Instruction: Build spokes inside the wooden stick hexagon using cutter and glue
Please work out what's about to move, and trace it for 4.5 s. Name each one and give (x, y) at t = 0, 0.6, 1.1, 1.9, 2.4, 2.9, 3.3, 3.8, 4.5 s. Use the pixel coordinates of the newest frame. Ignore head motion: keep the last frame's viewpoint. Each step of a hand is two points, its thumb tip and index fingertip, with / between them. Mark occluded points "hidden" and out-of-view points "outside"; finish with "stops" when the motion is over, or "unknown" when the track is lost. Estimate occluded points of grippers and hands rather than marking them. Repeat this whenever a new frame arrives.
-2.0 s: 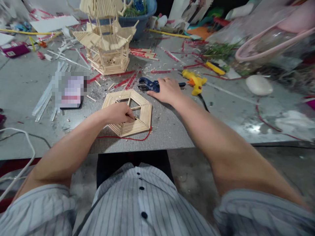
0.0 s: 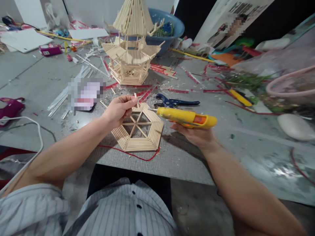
yellow glue gun: (188, 119) (177, 125) (178, 126) (180, 125) (182, 125) (179, 126) (180, 126) (195, 112) (190, 114)
short wooden stick: (137, 100) (138, 102) (139, 102) (140, 103) (140, 103) (141, 104) (141, 104) (145, 112) (147, 115)
left hand: (138, 99)/(134, 103) (139, 101)/(135, 104) (140, 102)/(135, 106) (141, 103)/(138, 106) (141, 103)/(138, 106) (142, 103)/(139, 106) (142, 104)/(138, 107) (148, 113)/(144, 114) (149, 117)/(146, 117)
right hand: (178, 114)/(172, 117) (163, 128)/(165, 126) (163, 129)/(167, 127) (165, 126)/(168, 126) (167, 127)/(169, 125) (165, 128)/(168, 126) (164, 129)/(168, 127) (173, 121)/(180, 122) (172, 123)/(178, 120)

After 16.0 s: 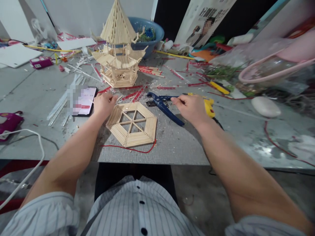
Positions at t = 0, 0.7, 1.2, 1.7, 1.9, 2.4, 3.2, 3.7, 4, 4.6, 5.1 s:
longer wooden stick: (100, 106) (100, 106) (100, 106) (100, 106) (101, 109) (114, 95) (135, 102) (142, 105) (127, 90) (131, 95) (128, 97)
chopsticks in red and clear wrapper: hidden hidden (155, 76) (153, 77) (152, 78) (150, 85) stops
red string: (134, 150) (134, 150) (134, 150) (134, 150) (134, 150) (134, 150) (134, 150) (134, 150) (134, 150) (138, 157) (138, 158)
left hand: (115, 97)/(112, 105) (130, 104)/(127, 109) (134, 109)/(130, 114) (97, 97)/(102, 93) (95, 108)/(100, 107) (116, 98)/(115, 99) (130, 104)/(127, 104) (139, 114)/(136, 118) (127, 99)/(124, 102) (130, 102)/(129, 99) (129, 101)/(126, 105)
right hand: (171, 98)/(172, 105) (161, 82)/(161, 80) (159, 82)/(162, 82) unknown

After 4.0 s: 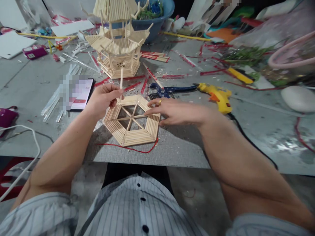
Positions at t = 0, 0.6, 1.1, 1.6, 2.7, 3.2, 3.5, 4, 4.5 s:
longer wooden stick: (122, 81) (126, 88) (124, 90) (121, 87) (133, 109) (132, 108) (135, 113) (139, 119) (143, 121)
red string: (134, 149) (136, 157) (136, 157) (137, 158) (129, 156) stops
left hand: (125, 91)/(121, 95) (128, 96)/(128, 92) (127, 94)/(124, 99) (128, 96)/(125, 96) (129, 115)/(133, 116) (131, 115)/(133, 117) (131, 119)/(135, 120) (134, 126)/(138, 128) (138, 125)/(142, 126)
right hand: (159, 123)/(144, 116) (140, 110)/(133, 101) (148, 108)/(138, 105) (151, 138)/(136, 116) (142, 112)/(136, 110) (141, 120)/(140, 118) (142, 125)/(143, 123) (149, 114)/(151, 115) (150, 108)/(149, 110)

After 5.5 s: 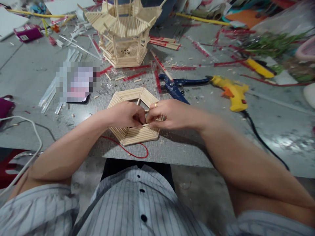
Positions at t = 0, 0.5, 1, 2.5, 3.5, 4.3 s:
blue cutter: (175, 87) (175, 87) (175, 87) (175, 87) (212, 14) (204, 37)
longer wooden stick: (146, 124) (146, 125) (145, 124) (148, 94) (134, 71) (152, 91)
left hand: (138, 126)/(142, 125) (138, 125)/(141, 127) (138, 125)/(141, 128) (142, 99)/(139, 105) (135, 80)/(133, 85) (146, 95)/(144, 99)
right hand: (149, 124)/(148, 125) (149, 124)/(148, 125) (149, 124)/(149, 126) (168, 83)/(164, 86) (203, 60)/(205, 66) (169, 88)/(151, 85)

